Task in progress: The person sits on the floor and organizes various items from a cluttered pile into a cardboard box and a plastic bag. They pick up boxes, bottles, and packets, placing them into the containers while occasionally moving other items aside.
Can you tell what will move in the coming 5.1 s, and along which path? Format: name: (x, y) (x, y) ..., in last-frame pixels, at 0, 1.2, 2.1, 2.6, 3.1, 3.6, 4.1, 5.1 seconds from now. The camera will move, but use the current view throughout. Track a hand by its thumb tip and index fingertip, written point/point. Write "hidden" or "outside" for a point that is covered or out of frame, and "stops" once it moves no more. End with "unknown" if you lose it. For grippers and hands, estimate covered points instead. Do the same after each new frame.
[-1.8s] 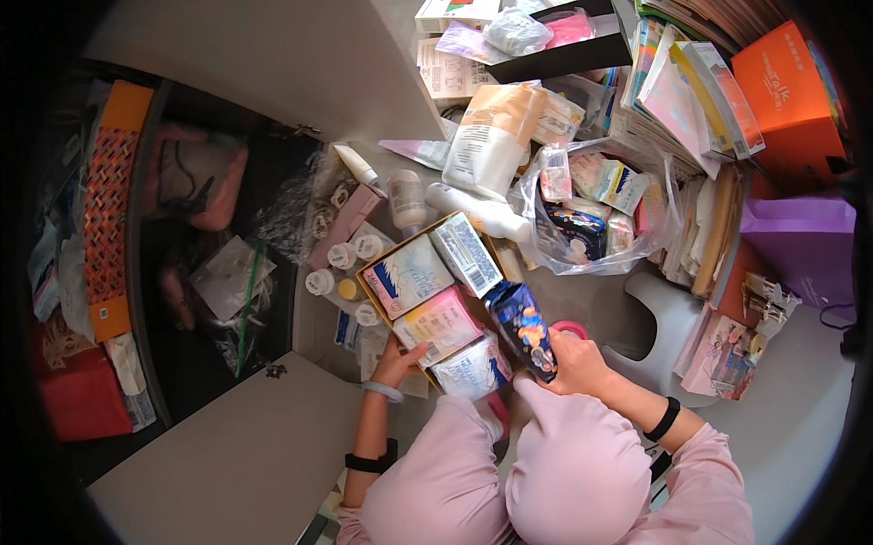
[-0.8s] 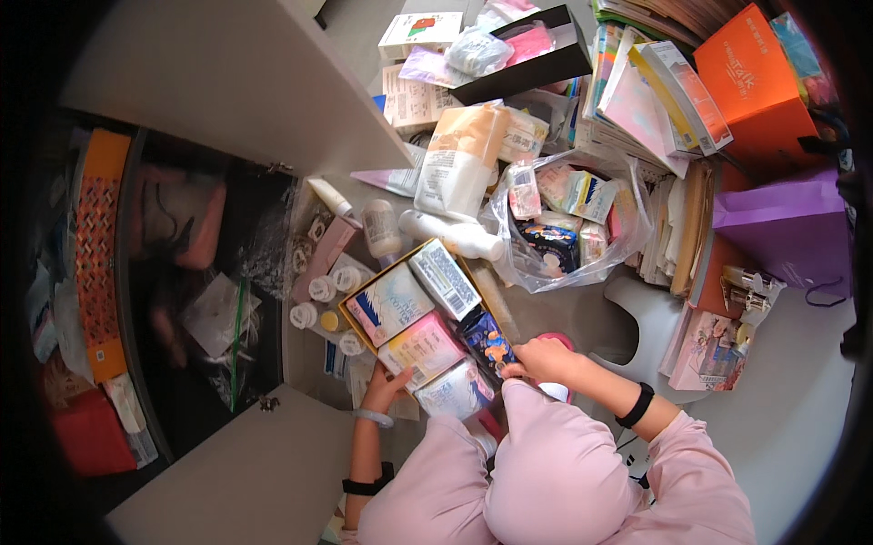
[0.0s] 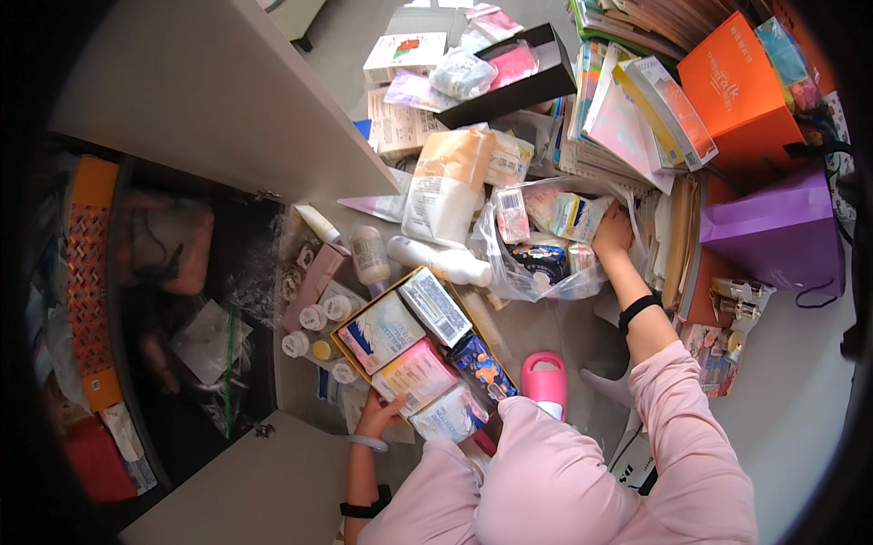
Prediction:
pink and yellow pad pack: hidden hidden (604, 251) (602, 253) (604, 245) (552, 242) (384, 340) (400, 330)
left hand: (403, 395)/(389, 377) (421, 378)/(407, 358) (416, 391)/(401, 372) (387, 376)/(377, 364) (380, 381)/(370, 368) (359, 385)/(346, 366) (386, 367)/(352, 332) (402, 396)/(355, 368)

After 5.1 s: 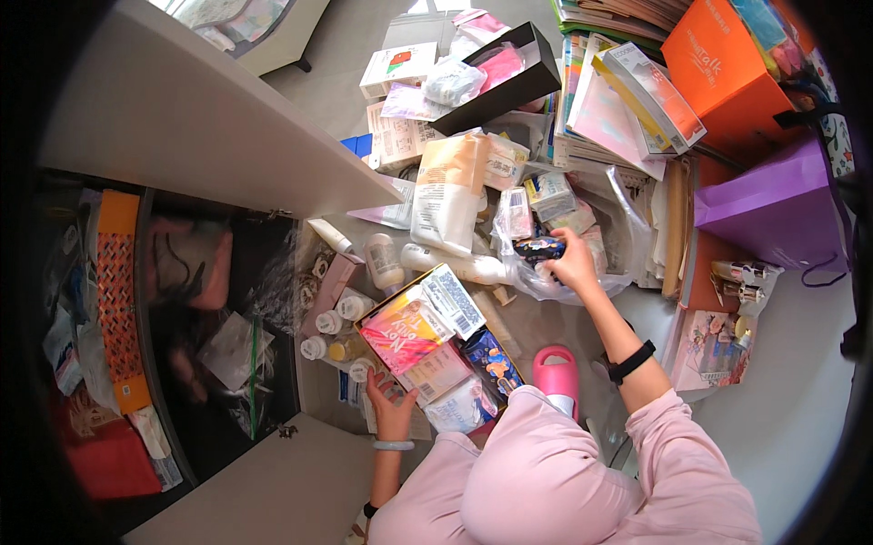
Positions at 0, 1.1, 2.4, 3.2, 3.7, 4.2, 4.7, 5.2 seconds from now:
dark blue cartoon pad pack: (539, 249) (476, 387) (526, 267) (604, 222) stops
pale pink and white pad pack: (595, 251) (595, 251) (595, 251) (595, 251) (595, 251) (593, 265) (591, 274) (433, 389)
pale pink and white pad pack: (573, 219) (573, 219) (573, 219) (573, 219) (550, 266) (557, 271) stops
left hand: (415, 393)/(370, 368) (458, 407)/(441, 369) (388, 400)/(408, 374) (392, 402)/(397, 383) (399, 405)/(402, 386) (397, 408)/(400, 389) (402, 410)/(403, 390) (445, 424)/(433, 394)
right hand: (547, 262)/(555, 235) (495, 413)/(475, 360) (560, 280)/(565, 254) (551, 215)/(553, 190) (563, 302)/(557, 277) (571, 308)/(581, 254) (598, 300)/(612, 253) (448, 359)/(453, 357)

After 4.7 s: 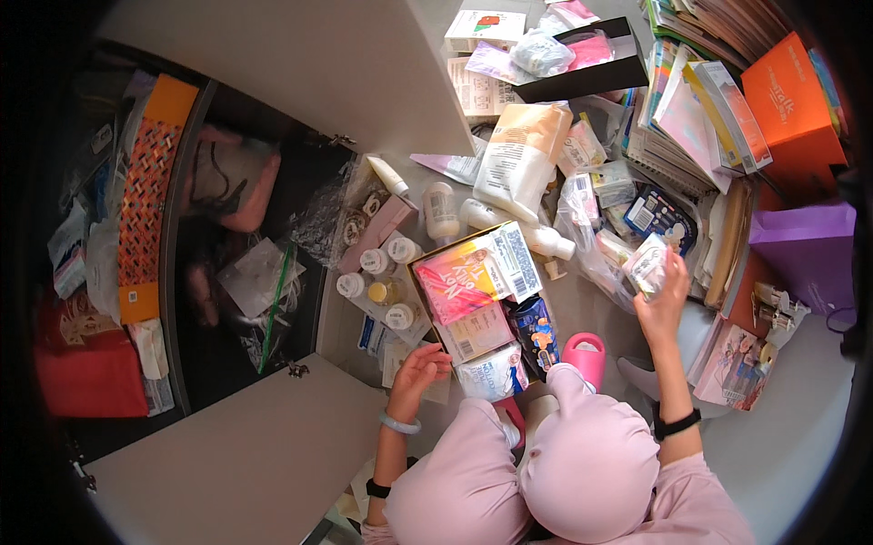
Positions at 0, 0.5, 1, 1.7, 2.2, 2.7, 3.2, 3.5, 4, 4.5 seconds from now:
pale pink and white pad pack: (648, 266) (476, 348) (479, 349) (472, 339) stops
pale pink and white pad pack: (614, 251) (614, 251) (614, 251) (614, 251) (618, 257) (634, 245) (506, 396) (498, 390) (497, 385) (508, 386)
left hand: (435, 365)/(438, 345) (475, 388)/(468, 355) (476, 381)/(458, 356) (473, 383)/(464, 348) (475, 372)/(454, 339) (464, 377)/(454, 342) (468, 388)/(445, 348) (482, 406)/(448, 365) (462, 387)/(434, 357) (446, 379)/(438, 356)
right hand: (646, 294)/(671, 250) (501, 319)/(500, 319) (499, 340)/(504, 314) (507, 336)/(507, 327) (627, 267)/(639, 248) (642, 272)/(655, 262) (536, 396)/(536, 387) (528, 394)/(526, 385) (541, 360)/(548, 368) (627, 261)/(634, 252)

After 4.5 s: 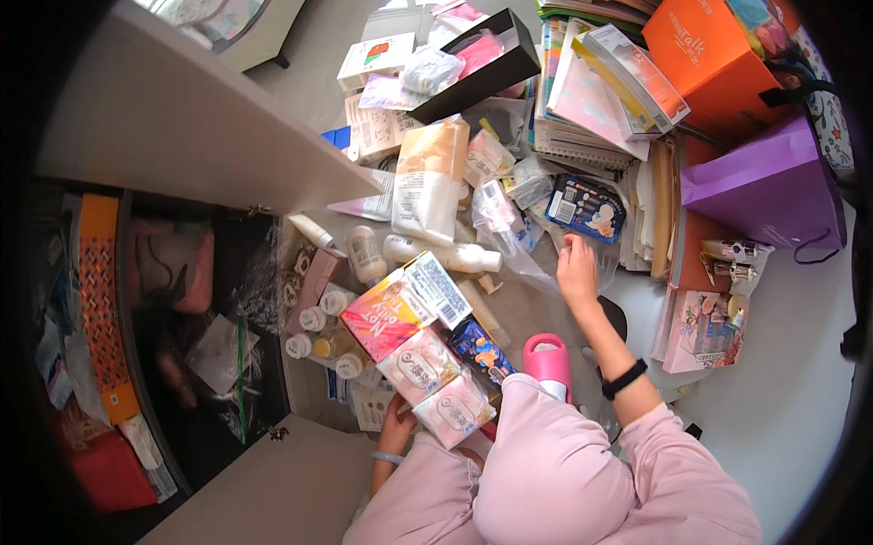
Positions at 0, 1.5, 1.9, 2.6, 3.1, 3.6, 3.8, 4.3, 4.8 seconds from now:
pale pink and white pad pack: (562, 241) (466, 329) (472, 316) (462, 323) (456, 313) (539, 180) (551, 176) hidden hidden
left hand: (415, 412)/(402, 391) (423, 404)/(405, 387) (425, 407)/(405, 380) (399, 384)/(391, 371) (196, 392)/(185, 376) (73, 376)/(63, 373) unknown
right hand: (561, 255)/(566, 244) (490, 337)/(483, 314) (490, 345)/(485, 341) (475, 330)/(481, 275) (469, 337)/(468, 277) (547, 207)/(556, 188) (588, 207)/(591, 200) (586, 222)/(583, 216) (548, 237)/(530, 230)

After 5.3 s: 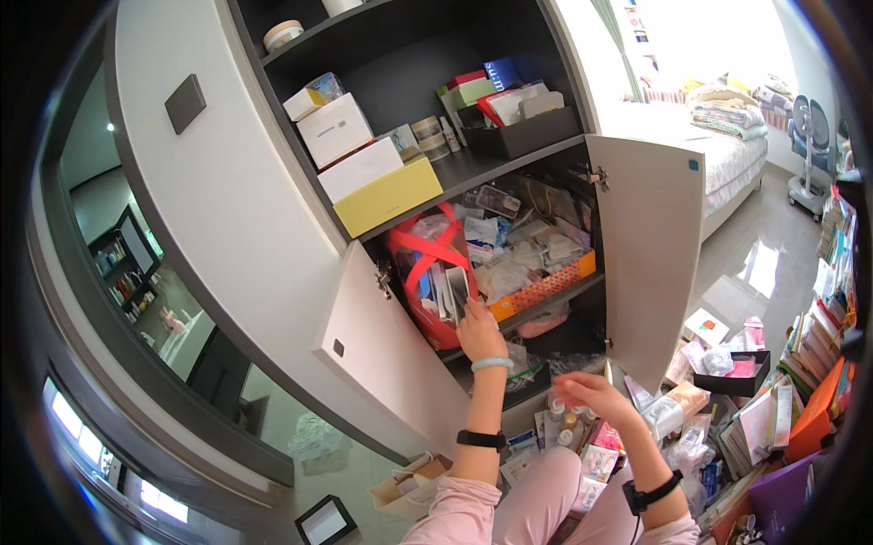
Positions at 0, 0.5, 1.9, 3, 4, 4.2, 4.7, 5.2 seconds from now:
red tote bag: (434, 275) (436, 285) (461, 311) (626, 429) (266, 509) (269, 501) (325, 461) (348, 480)
left hand: (486, 312)/(470, 299) (505, 338)/(483, 321) (430, 253)/(423, 252) (535, 345)/(570, 329) (192, 475)/(194, 460) (210, 467)/(212, 455) (311, 476)/(310, 469) (334, 484)/(334, 480)
right hand: (569, 383)/(558, 382) (514, 342)/(501, 339) (496, 353)/(471, 355) (687, 461)/(682, 456) (511, 497)/(507, 518) (572, 487)/(563, 504) (736, 509)/(723, 512) unknown

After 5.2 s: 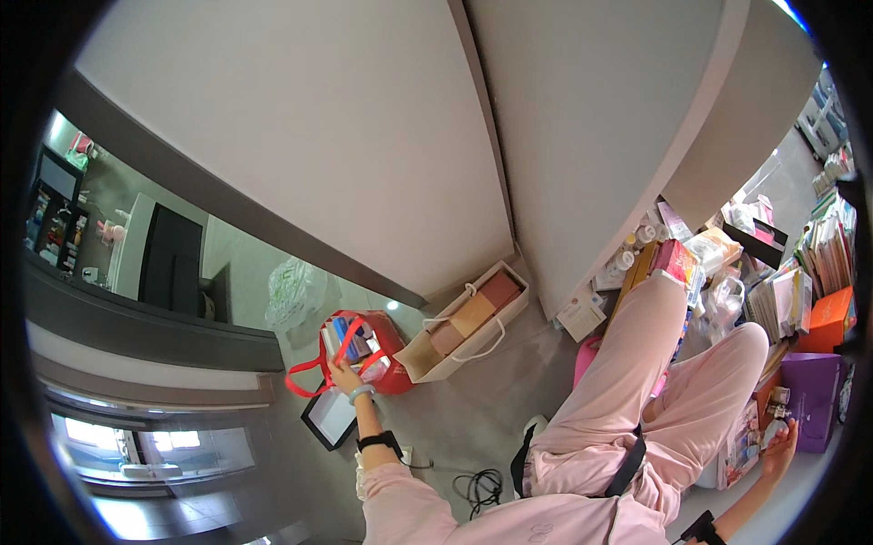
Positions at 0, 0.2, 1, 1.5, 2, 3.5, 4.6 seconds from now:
yellow cardboard box: (655, 272) (655, 272) (655, 272) (655, 272) (655, 272) (638, 316) (692, 303)
dark blue cartoon pad pack: hidden hidden (670, 332) (670, 332) (670, 332) (659, 344) (707, 335)
pink and yellow pad pack: (674, 259) (674, 259) (674, 259) (674, 259) (674, 259) (641, 281) (708, 265)
pale pink and white pad pack: (666, 294) (666, 294) (666, 294) (666, 294) (666, 294) (632, 314) (686, 295)
pale pink and white pad pack: (660, 331) (660, 331) (660, 331) (660, 331) (660, 331) (635, 347) (681, 328)
clear plastic bag: (722, 302) (722, 302) (722, 302) (722, 302) (737, 313) (775, 269) (775, 269)
red tote bag: (363, 352) (367, 350) (444, 340) (444, 340) (444, 340) (444, 340) hidden
left hand: (343, 360)/(340, 354) (376, 369)/(371, 361) (581, 331)/(585, 326) (619, 310)/(607, 304) (598, 314)/(591, 315) (630, 309)/(620, 306) (672, 285)/(669, 268)
right hand: (796, 428)/(793, 419) (793, 434)/(790, 426) (765, 397)/(758, 396) (672, 332)/(672, 324) (711, 327)/(723, 318) (671, 334)/(662, 331) (721, 330)/(706, 323)

